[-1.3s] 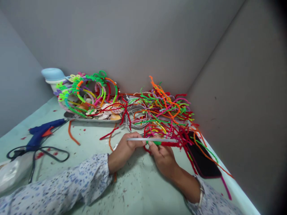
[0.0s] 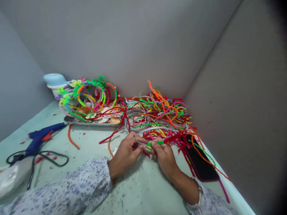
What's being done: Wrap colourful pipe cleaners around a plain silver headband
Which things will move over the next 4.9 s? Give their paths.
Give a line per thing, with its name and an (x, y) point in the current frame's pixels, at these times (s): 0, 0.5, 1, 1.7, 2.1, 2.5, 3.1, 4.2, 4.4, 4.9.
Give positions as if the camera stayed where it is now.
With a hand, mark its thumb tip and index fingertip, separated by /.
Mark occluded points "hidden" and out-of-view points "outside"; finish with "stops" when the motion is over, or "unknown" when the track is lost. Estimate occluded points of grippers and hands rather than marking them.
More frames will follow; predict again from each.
silver headband partly wrapped in red and green: (147, 143) (147, 143) (141, 132) (142, 135) (143, 140) (143, 139) (145, 134) (144, 140) (143, 140) (145, 139)
left hand: (145, 145)/(147, 143) (145, 142)/(146, 144) (140, 128)/(138, 134) (144, 131)/(144, 138) (145, 138)/(144, 142) (143, 136)/(144, 141) (141, 135)/(140, 141) (144, 137)/(141, 146) (143, 136)/(143, 145) (144, 138)/(142, 146)
right hand: (152, 141)/(154, 153) (152, 141)/(152, 150) (159, 139)/(156, 136) (161, 135)/(157, 128) (154, 133)/(148, 127) (151, 137)/(147, 138) (155, 133)/(153, 135) (150, 140)/(148, 144) stops

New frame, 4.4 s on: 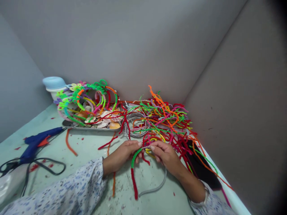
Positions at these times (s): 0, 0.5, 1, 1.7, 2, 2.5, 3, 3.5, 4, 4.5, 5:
silver headband partly wrapped in red and green: (144, 148) (146, 146) (146, 144) (144, 138) (145, 142) (145, 147) (145, 149) stops
long pink pipe cleaner: hidden hidden hidden hidden hidden (153, 143) (164, 132) (157, 144) (159, 145) (159, 133) (157, 125)
left hand: (144, 143)/(143, 152) (145, 145)/(143, 153) (143, 145)/(142, 150) (139, 141)/(137, 147) (141, 143)/(137, 148) (143, 147)/(141, 150) (144, 147)/(143, 151) (148, 138)/(149, 131) (145, 130)/(146, 125) (146, 124)/(147, 121) (147, 130)/(151, 124)
right hand: (152, 146)/(149, 151) (152, 145)/(150, 150) (153, 144)/(151, 148) (169, 131)/(165, 131) (153, 147)/(155, 147) (156, 145)/(157, 149) (170, 133)/(169, 139) (163, 146)/(164, 153) (172, 150)/(172, 159) (170, 136)/(167, 139) (163, 122)/(159, 120)

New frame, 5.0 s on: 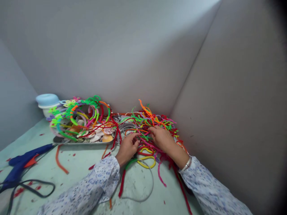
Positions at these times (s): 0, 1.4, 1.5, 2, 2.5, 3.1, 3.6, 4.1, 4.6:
long pink pipe cleaner: (148, 136) (194, 91) (185, 94) (218, 77) (159, 129) (138, 163) (142, 159) (149, 155) (152, 151)
left hand: (139, 141)/(142, 135) (127, 115)/(128, 113) (128, 115)/(129, 113) (123, 113)/(124, 109) (141, 127)/(146, 134) (137, 167)/(135, 175) (126, 170)/(127, 177) (128, 171)/(131, 177) (129, 173)/(130, 175)
right hand: (152, 133)/(149, 131) (200, 88)/(201, 87) (193, 88)/(195, 87) (222, 76)/(224, 78) (170, 118)/(170, 121) (140, 156)/(136, 160) (151, 150)/(145, 154) (158, 146)/(152, 148) (160, 142)/(155, 144)

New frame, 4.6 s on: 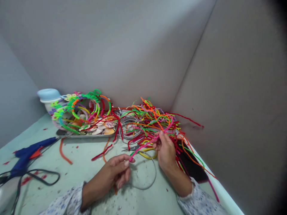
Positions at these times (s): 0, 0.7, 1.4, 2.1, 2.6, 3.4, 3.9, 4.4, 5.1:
long pink pipe cleaner: (153, 140) (159, 145) (156, 142) (158, 141) (153, 140) (156, 138) (154, 139) (155, 138) (147, 134)
left hand: (131, 161)/(133, 164) (131, 159)/(132, 164) (129, 158)/(130, 167) (127, 161)/(127, 166) (128, 165)/(127, 168) (128, 162)/(127, 160) (127, 159)/(127, 168) (127, 159)/(126, 171) (130, 160)/(129, 170)
right hand: (162, 132)/(156, 134) (140, 145)/(138, 149) (142, 145)/(140, 150) (141, 146)/(139, 152) (142, 145)/(138, 149) (141, 145)/(140, 153) (141, 146)/(138, 151) (142, 145)/(138, 149) (132, 158)/(131, 160)

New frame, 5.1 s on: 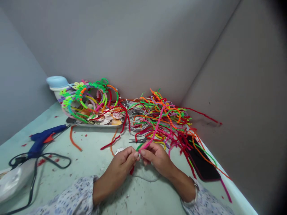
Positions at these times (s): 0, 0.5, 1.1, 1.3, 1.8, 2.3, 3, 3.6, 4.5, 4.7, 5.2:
long pink pipe cleaner: (157, 127) (160, 129) (165, 139) (166, 139) (164, 139) (172, 139) (169, 140) (164, 135) (175, 137) (175, 133) (176, 131)
left hand: (139, 152)/(138, 162) (139, 150)/(140, 163) (136, 151)/(135, 153) (135, 149)/(135, 154) (131, 146)/(131, 152) (132, 145)/(132, 152) (134, 143)/(134, 145) (133, 142)/(133, 148) (131, 142)/(127, 149) (134, 142)/(131, 150) (135, 140)/(133, 151)
right hand: (141, 151)/(140, 153) (143, 149)/(142, 153) (141, 150)/(140, 150) (144, 145)/(142, 147) (142, 148)/(138, 147) (143, 147)/(138, 145) (149, 139)/(145, 140) (152, 137)/(148, 136) (153, 138)/(150, 137) (154, 137)/(151, 136) (156, 136)/(152, 137)

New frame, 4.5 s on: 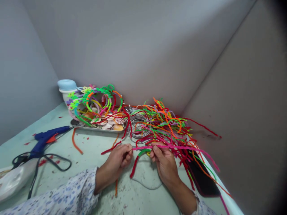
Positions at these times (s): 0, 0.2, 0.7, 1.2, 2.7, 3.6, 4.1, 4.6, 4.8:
long pink pipe cleaner: (176, 147) (176, 143) (178, 142) (170, 139) (171, 143) (173, 144) (170, 142) (183, 146) (181, 143)
left hand: (133, 149)/(129, 155) (136, 149)/(133, 157) (137, 147)/(135, 158) (137, 149)/(135, 159) (141, 153)/(138, 163) (142, 157)/(140, 154) (139, 157)/(141, 157) (141, 156)/(139, 160) (143, 155)/(139, 162)
right hand: (154, 146)/(151, 144) (156, 145)/(153, 144) (157, 145)/(153, 145) (158, 145)/(154, 147) (146, 152)/(145, 155) (147, 153)/(146, 159) (145, 153)/(145, 159) (146, 153)/(144, 156) (147, 153)/(145, 155)

